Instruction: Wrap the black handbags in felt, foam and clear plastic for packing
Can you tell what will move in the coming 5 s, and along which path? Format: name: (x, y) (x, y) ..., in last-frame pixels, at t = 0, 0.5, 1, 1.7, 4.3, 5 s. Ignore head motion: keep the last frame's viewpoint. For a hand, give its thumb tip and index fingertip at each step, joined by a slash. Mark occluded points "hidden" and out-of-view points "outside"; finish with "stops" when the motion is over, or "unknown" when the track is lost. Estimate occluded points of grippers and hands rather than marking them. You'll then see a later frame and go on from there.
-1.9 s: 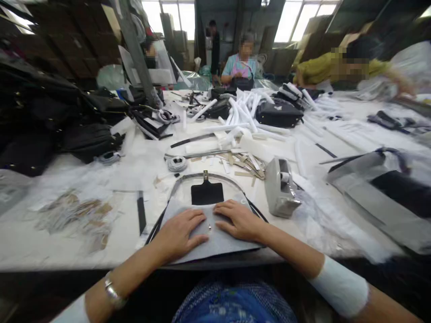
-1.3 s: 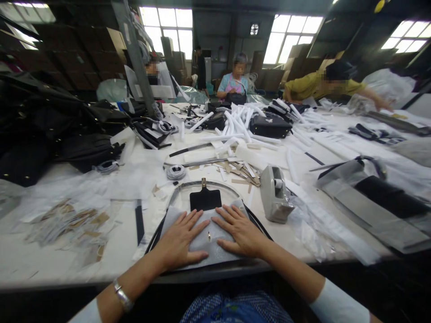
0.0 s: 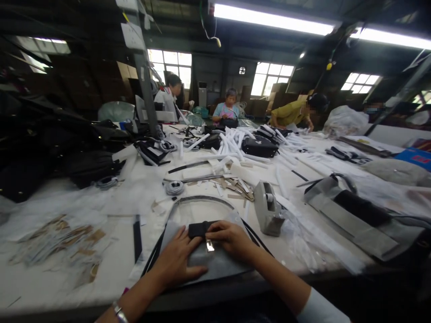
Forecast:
white foam pad: hidden hidden hidden hidden (223, 195) (209, 247)
left hand: (203, 270)/(207, 239) (201, 269)/(204, 253) (201, 270)/(211, 255) (200, 267)/(211, 255) (195, 260)/(213, 252) (197, 271)/(207, 265)
right hand: (216, 240)/(204, 238) (210, 256)/(205, 247) (212, 260)/(204, 246) (212, 249)/(205, 250) (228, 188)/(221, 182) (224, 261)/(208, 254)

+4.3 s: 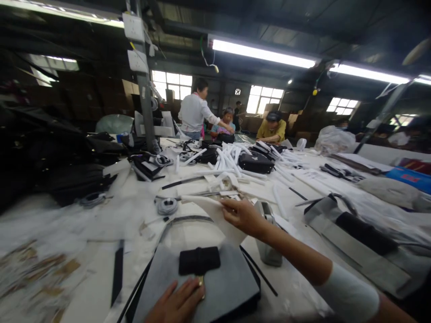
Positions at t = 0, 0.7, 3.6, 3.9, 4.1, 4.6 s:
white foam pad: (219, 215) (203, 280) (217, 268) (192, 282) (193, 276) (205, 264)
long white foam strip: hidden hidden (287, 185) (279, 177) (254, 244) outside
left hand: (184, 303)/(207, 292) (186, 319)/(199, 310) unknown
right hand: (225, 211)/(217, 204) (219, 304)/(200, 294) (286, 194)/(287, 193) (296, 208)/(286, 204) (305, 292)/(291, 268) outside/(235, 319)

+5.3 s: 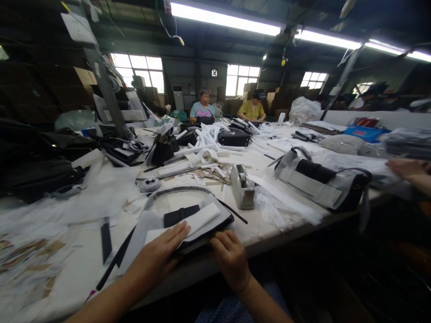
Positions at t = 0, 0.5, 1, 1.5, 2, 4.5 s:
white foam pad: (184, 228) (187, 233) (186, 237) (181, 228) (181, 225) (172, 227)
left hand: (171, 253)/(190, 228) (173, 248)/(191, 231) (170, 254)/(195, 231) (183, 251)/(193, 226) (179, 246)/(190, 224) (178, 237)/(191, 216)
right hand: (215, 243)/(209, 244) (213, 236)/(201, 228) (214, 242)/(202, 230) (207, 233)/(200, 225) (205, 230)/(197, 223) (264, 195)/(265, 181)

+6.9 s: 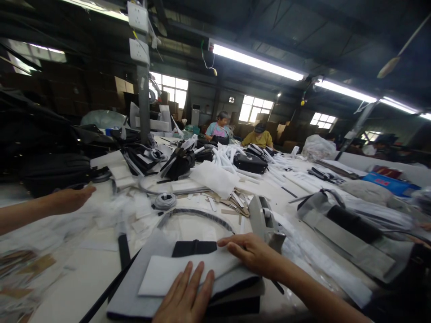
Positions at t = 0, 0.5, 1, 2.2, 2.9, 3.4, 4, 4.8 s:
black handbag: (193, 272) (185, 286) stops
grey felt sheet: (183, 278) (178, 298) stops
white foam pad: (191, 274) (189, 280) (187, 287) (187, 288) (183, 293) (182, 293) (192, 295) (192, 304)
clear plastic strip: (232, 249) (225, 240) (218, 241) (217, 243) (227, 286) (232, 310) (237, 312) (242, 319)
right hand: (225, 242)/(217, 244) (219, 230)/(216, 233) (209, 231)/(212, 230) (223, 252)/(204, 235) (245, 296)/(219, 273) (239, 319)/(224, 294) (243, 320)/(229, 298) outside

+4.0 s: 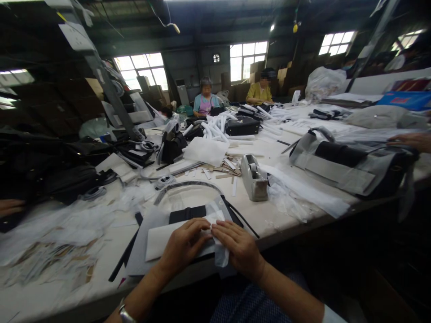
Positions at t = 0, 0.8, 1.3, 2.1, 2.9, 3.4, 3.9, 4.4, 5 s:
clear plastic strip: (220, 240) (224, 243) (227, 251) (228, 263) (227, 253) (224, 244) (223, 242) (222, 242) (219, 243)
left hand: (208, 234)/(208, 229) (212, 242)/(217, 229) (215, 249)/(221, 233) (215, 249)/(221, 233) (215, 250)/(220, 238) (215, 251)/(220, 239) (214, 253)/(221, 242) (212, 254)/(219, 245) (213, 252)/(219, 240)
right hand: (225, 243)/(211, 232) (238, 271)/(238, 257) (228, 275)/(228, 279) (242, 305)/(247, 314) (240, 263)/(232, 264) (237, 255)/(233, 256) (238, 254)/(232, 255) (237, 253)/(230, 254) (235, 249)/(225, 250)

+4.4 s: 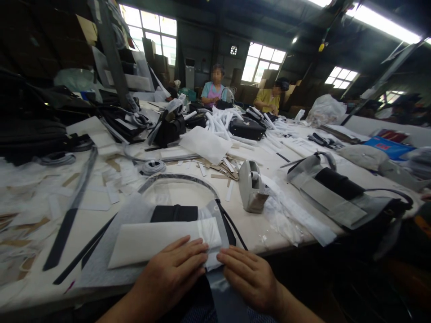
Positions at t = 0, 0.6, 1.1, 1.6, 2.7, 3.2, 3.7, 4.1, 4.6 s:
clear plastic strip: (213, 257) (211, 259) (212, 251) (207, 240) (215, 236) stops
left hand: (198, 268)/(209, 259) (201, 268)/(210, 254) (198, 269)/(211, 263) (202, 267)/(204, 241) (201, 263)/(212, 251) (207, 266)/(211, 250) (208, 269)/(211, 249) stops
right hand: (230, 275)/(221, 274) (229, 271)/(218, 270) (227, 257)/(216, 257) (215, 242)/(218, 252) (218, 224)/(223, 227) (263, 181)/(260, 189) (268, 174)/(267, 177) (269, 199)/(270, 202) (264, 194)/(266, 200)

